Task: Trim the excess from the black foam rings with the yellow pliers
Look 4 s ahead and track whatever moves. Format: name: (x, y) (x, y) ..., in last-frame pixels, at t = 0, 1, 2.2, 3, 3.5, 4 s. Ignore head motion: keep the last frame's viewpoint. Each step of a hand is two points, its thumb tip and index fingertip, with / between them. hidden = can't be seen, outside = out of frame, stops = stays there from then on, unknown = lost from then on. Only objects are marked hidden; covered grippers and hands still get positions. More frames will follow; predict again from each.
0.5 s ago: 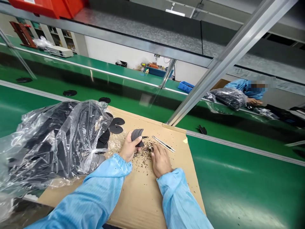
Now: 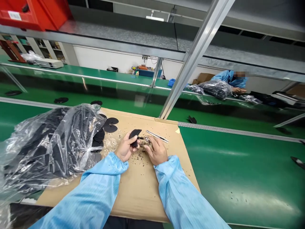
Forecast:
black curved plastic piece: (135, 136) (134, 132) (130, 143) (131, 145) (129, 138) (134, 134)
yellow-handled pliers: (148, 142) (150, 141) (142, 148) (141, 151) (144, 145) (148, 149)
left hand: (138, 136)/(136, 131) (135, 132)/(132, 132) (138, 136)/(139, 134) (140, 138)/(140, 137) (133, 132)/(134, 131) (135, 135)/(133, 132)
right hand: (146, 145)/(147, 136) (149, 143)/(148, 137) (142, 150)/(139, 144) (141, 152)/(139, 147) (142, 149)/(143, 140) (160, 134)/(156, 134)

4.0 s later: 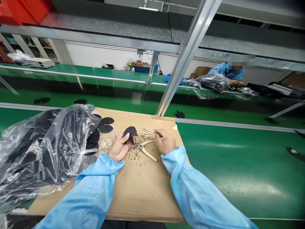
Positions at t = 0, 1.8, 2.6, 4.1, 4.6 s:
black curved plastic piece: (130, 133) hidden (129, 135) (133, 139) (134, 138)
black oval foam pad: (105, 128) (120, 119) (137, 136) (134, 138) (136, 135)
right hand: (156, 132)/(153, 132) (115, 121)/(115, 119) (138, 138)/(140, 137) (138, 142)/(133, 139) (138, 142)/(133, 140)

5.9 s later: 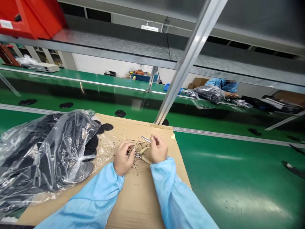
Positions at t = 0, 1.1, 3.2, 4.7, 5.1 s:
black curved plastic piece: (165, 122) hidden hidden (132, 148) (131, 150)
black oval foam pad: (107, 127) (107, 127) (120, 132) (145, 146) (143, 148)
left hand: (135, 150)/(135, 145) (133, 148)/(136, 145) (133, 143)/(130, 135) (133, 144)/(129, 142) (135, 145)/(131, 143)
right hand: (153, 136)/(151, 134) (156, 128)/(159, 126) (122, 129)/(118, 129) (147, 144)/(149, 141) (144, 145)/(146, 142)

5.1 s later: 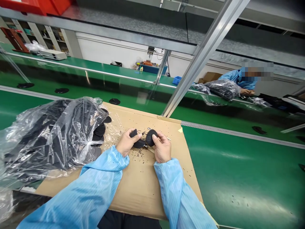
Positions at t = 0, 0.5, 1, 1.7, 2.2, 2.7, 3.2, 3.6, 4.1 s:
black curved plastic piece: (137, 140) (138, 141) (141, 142) (141, 146) (141, 143) (141, 138) (143, 138) (140, 138) (140, 134)
black oval foam pad: (152, 137) (148, 140) (144, 141) (144, 145) (144, 142) (143, 136) (144, 137) (142, 138) (142, 134)
left hand: (143, 134)/(138, 132) (143, 134)/(141, 134) (146, 141)/(143, 135) (147, 145)/(145, 133) (147, 139)/(143, 134) (143, 133)/(143, 130) (144, 135)/(146, 134) (143, 134)/(138, 129) (141, 132)/(139, 130)
right hand: (153, 135)/(154, 132) (149, 138)/(151, 134) (146, 138)/(148, 135) (147, 141)/(151, 153) (147, 139)/(150, 150) (146, 143)/(145, 136) (147, 142)/(143, 139) (147, 140)/(145, 136) (150, 136)/(151, 132)

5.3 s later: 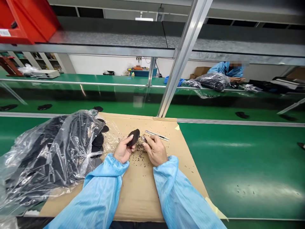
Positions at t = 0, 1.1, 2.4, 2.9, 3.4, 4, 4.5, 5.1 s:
yellow-handled pliers: (144, 140) (144, 142) (138, 147) (138, 149) (137, 148) (146, 145) (153, 143) (153, 143)
black curved plastic piece: (133, 138) (133, 138) (129, 145) (130, 146) (130, 145) (137, 145) (140, 114) (126, 112)
black oval foam pad: (134, 137) (134, 138) (130, 144) (131, 145) (131, 144) (138, 143) (139, 114) (127, 111)
left hand: (134, 135)/(132, 137) (134, 136)/(132, 135) (135, 136)/(134, 137) (136, 137)/(135, 138) (135, 136)/(134, 137) (139, 141)/(136, 136) (131, 133)/(128, 131) (133, 134)/(132, 132)
right hand: (145, 142)/(143, 135) (145, 142)/(142, 139) (141, 149)/(136, 144) (139, 150)/(136, 147) (140, 149)/(137, 146) (142, 145)/(142, 138) (143, 111)/(143, 110) (136, 133)/(133, 131)

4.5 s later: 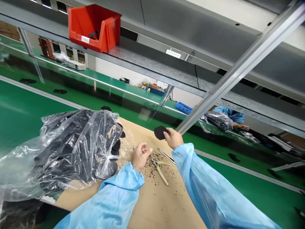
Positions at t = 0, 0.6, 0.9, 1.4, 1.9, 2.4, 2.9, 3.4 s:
black curved plastic piece: (161, 133) (146, 125) stops
black oval foam pad: (161, 132) (147, 125) stops
left hand: (152, 148)/(147, 144) (155, 150)/(151, 148) (166, 168)/(162, 157) (171, 184)/(166, 160) (171, 180)/(167, 160) (173, 179)/(168, 163) (172, 182)/(167, 161) (170, 180)/(163, 164)
right hand: (165, 131)/(164, 129) (153, 149)/(151, 146) (161, 159)/(157, 159) (161, 162)/(162, 174) (158, 162)/(158, 172) (158, 161)/(156, 171) (159, 161)/(158, 172) (160, 163)/(157, 173)

